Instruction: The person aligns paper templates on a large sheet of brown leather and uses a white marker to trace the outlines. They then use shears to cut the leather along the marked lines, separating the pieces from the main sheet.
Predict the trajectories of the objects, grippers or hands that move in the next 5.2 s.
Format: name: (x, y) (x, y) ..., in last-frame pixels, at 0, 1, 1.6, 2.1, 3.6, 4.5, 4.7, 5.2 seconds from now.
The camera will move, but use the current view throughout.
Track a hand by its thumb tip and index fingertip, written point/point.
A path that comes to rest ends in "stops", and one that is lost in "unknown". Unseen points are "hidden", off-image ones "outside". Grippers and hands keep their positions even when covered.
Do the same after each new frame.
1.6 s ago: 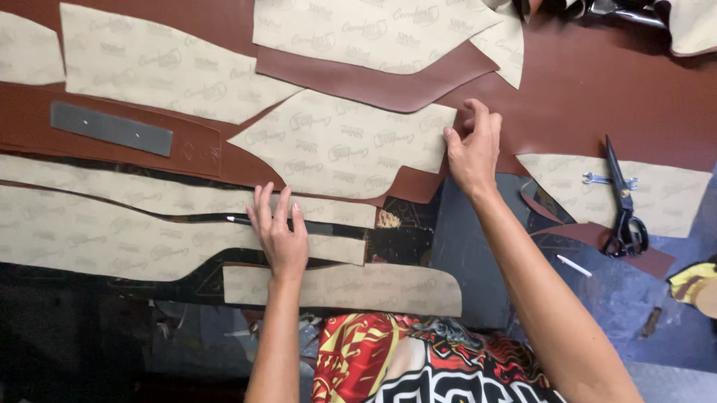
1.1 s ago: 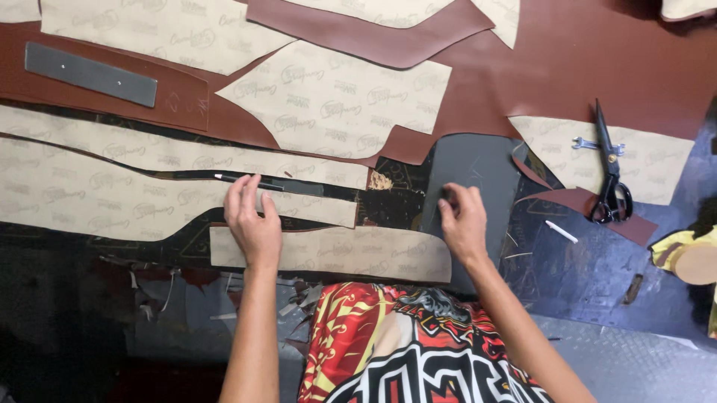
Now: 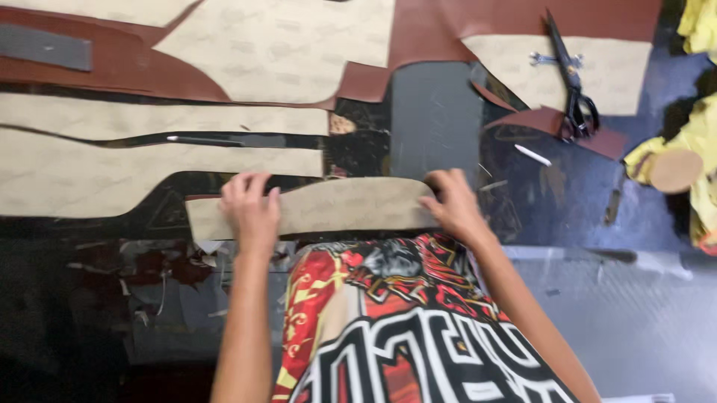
short beige-backed leather strip: (319, 206) (327, 226) stops
long wide tapered beige-backed leather piece: (95, 179) (95, 179) (109, 183) (76, 184) (77, 181) (118, 196) (117, 196) (135, 192)
left hand: (277, 193)/(268, 177) (307, 186)/(306, 162) (197, 191)/(161, 182) (198, 186)/(161, 176) (121, 192)/(82, 192) (316, 180)/(319, 169) (318, 186)/(318, 168) (312, 186)/(312, 169)
right hand: (429, 204)/(435, 183) (583, 129)/(599, 108) (338, 175)/(348, 156) (345, 175)/(346, 167) (349, 178)/(354, 170) (347, 174)/(350, 174) (351, 176)/(351, 170) (372, 183)/(370, 167)

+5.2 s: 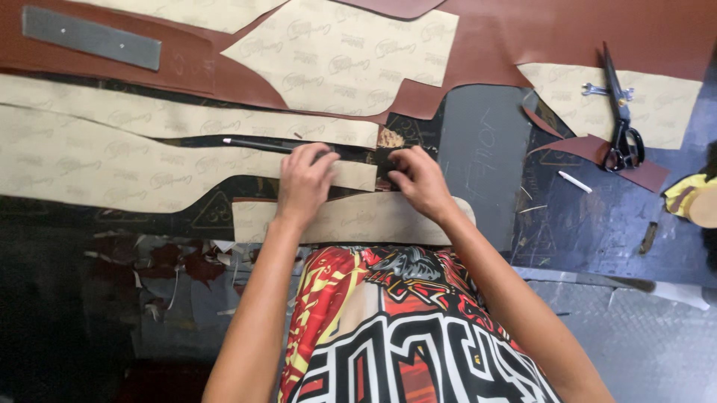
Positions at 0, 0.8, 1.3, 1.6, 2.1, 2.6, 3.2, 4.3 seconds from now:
short beige-backed leather strip: (353, 219) (337, 230) (454, 90) (480, 83) (491, 47) (494, 72) stops
short brown leather strip: hidden hidden (401, 182) (430, 133) (422, 178) (471, 170) (478, 176) (448, 172)
white marking pencil: (575, 181) (583, 193) (568, 196) (566, 177) (514, 199) (527, 200) (506, 199) (500, 211)
left hand: (333, 174)/(335, 157) (389, 224)/(402, 218) (446, 57)/(442, 6) (438, 206)/(455, 179) (457, 104)/(463, 79) (448, 202)/(470, 163) (443, 205)/(471, 166) (402, 211)/(427, 166)
right hand: (394, 175)/(394, 158) (559, 199)/(566, 195) (523, 198)/(525, 198) (513, 191)/(521, 179) (469, 201)/(471, 187) (475, 201)/(478, 186) (462, 203)/(462, 190) (448, 207)/(446, 199)

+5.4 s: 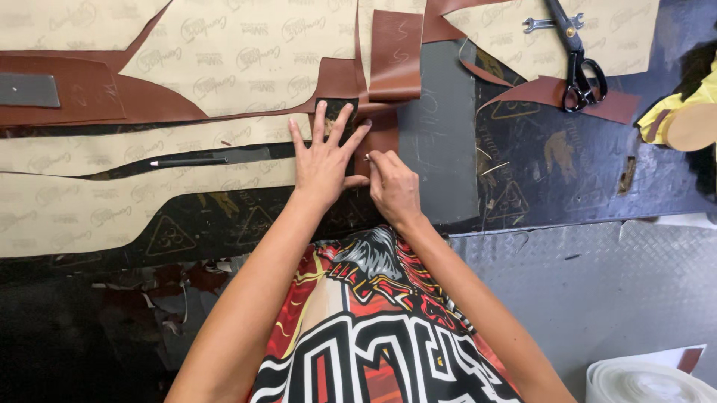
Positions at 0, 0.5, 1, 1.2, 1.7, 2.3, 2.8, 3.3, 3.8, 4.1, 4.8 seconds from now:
white marking pencil: (371, 160) (377, 162) (376, 173) (383, 175) (422, 194) (441, 232) (542, 265) (601, 267) (602, 216) (605, 213) (607, 204)
left hand: (364, 182)/(368, 122) (366, 182)/(369, 120) (366, 186)/(368, 122) (366, 187)/(369, 121) (371, 187)/(374, 130) (448, 233)/(441, 228) (555, 261)/(544, 244) (609, 247)/(601, 242) (603, 223)/(608, 206) (597, 230)/(597, 208) (604, 222)/(617, 205)
right hand: (371, 165)/(369, 156) (381, 163)/(379, 157) (378, 175)/(376, 169) (381, 182)/(378, 174) (435, 194)/(420, 188) (473, 218)/(463, 195) (587, 256)/(590, 225) (614, 245)/(635, 246) (665, 203)/(656, 195) (632, 220)/(608, 208) (602, 213)/(590, 209)

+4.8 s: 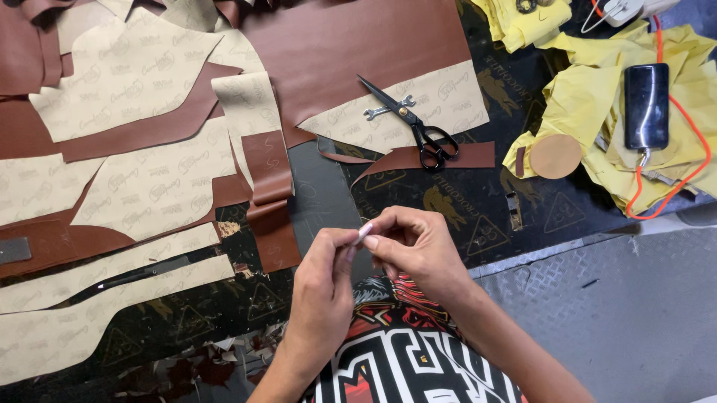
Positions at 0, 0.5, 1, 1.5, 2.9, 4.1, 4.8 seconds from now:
white marking pencil: (362, 234) (360, 241) (348, 247) (347, 229) (368, 242) (389, 239) (399, 232)
thin white pencil wrapper strip: hidden hidden hidden hidden (353, 245) (352, 238) (350, 230)
left hand: (352, 249)/(355, 235) (359, 248)/(360, 239) (341, 240)/(351, 234) (342, 238)/(345, 216) (343, 252)/(341, 252) (322, 249)/(320, 250) (305, 249)/(305, 250)
right hand: (370, 240)/(365, 239) (374, 245)/(367, 244) (401, 235)/(404, 236) (354, 244)/(346, 232) (367, 247)/(358, 244) (381, 238)/(385, 231) (392, 224)/(391, 215)

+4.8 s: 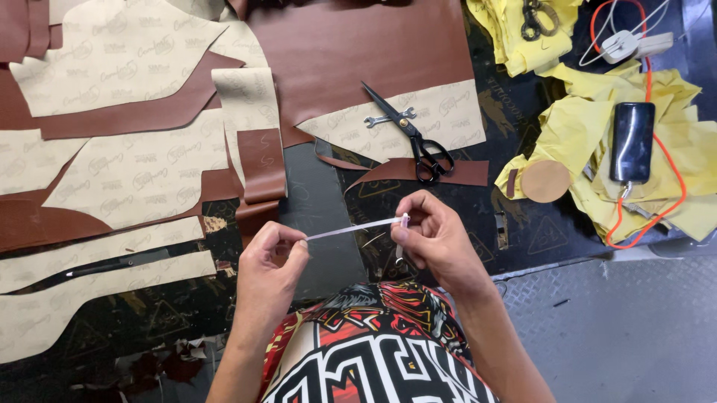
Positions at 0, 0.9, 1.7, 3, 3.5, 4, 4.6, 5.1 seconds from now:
white marking pencil: (402, 233) (400, 225) (408, 219) (409, 225) (406, 215) (404, 223) (405, 227) (364, 237)
thin white pencil wrapper strip: (353, 228) (335, 225) (327, 219) (309, 221) (297, 219) (286, 217) (154, 234) (377, 241)
left hand: (306, 244)/(306, 246) (274, 241)/(273, 239) (251, 240)/(251, 240) (205, 238)/(203, 236) (187, 239)/(183, 235) (156, 242)/(153, 238) (136, 251)/(133, 247) (356, 251)/(356, 219)
right hand: (396, 225)/(395, 215) (401, 218)/(399, 213) (406, 206)/(403, 199) (408, 210)/(405, 203) (412, 205)/(403, 205) (411, 205)/(397, 204) (414, 206)/(404, 208) (372, 229)/(372, 226)

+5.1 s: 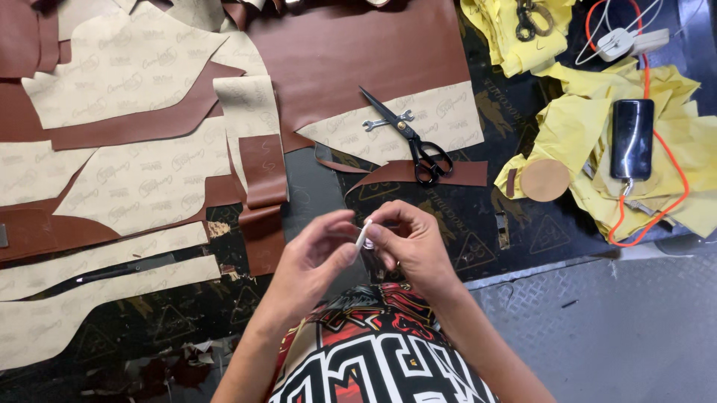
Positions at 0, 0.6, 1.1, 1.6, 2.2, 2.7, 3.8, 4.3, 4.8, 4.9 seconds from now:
white marking pencil: (362, 237) (361, 235) (352, 234) (352, 231) (350, 225) (340, 231) (335, 225) (327, 227) (340, 228) (341, 228)
black tailor's shears: (408, 133) (408, 133) (408, 133) (408, 133) (408, 133) (407, 129) (369, 232) stops
left hand: (355, 252)/(354, 220) (358, 249)/(359, 235) (351, 244)/(358, 235) (342, 245)/(349, 226) (344, 234)/(355, 226) (334, 233)/(348, 227) (325, 235)/(334, 228) (317, 237)/(328, 229) (329, 238)/(338, 231) (330, 236)/(339, 229)
right hand: (370, 229)/(370, 227) (364, 233)/(361, 224) (371, 225)/(368, 218) (364, 221)/(364, 214) (373, 223)/(368, 206) (392, 135)/(411, 106) (375, 250)/(372, 243) (369, 249)/(367, 237) (362, 244)/(362, 226) (364, 241)/(363, 222)

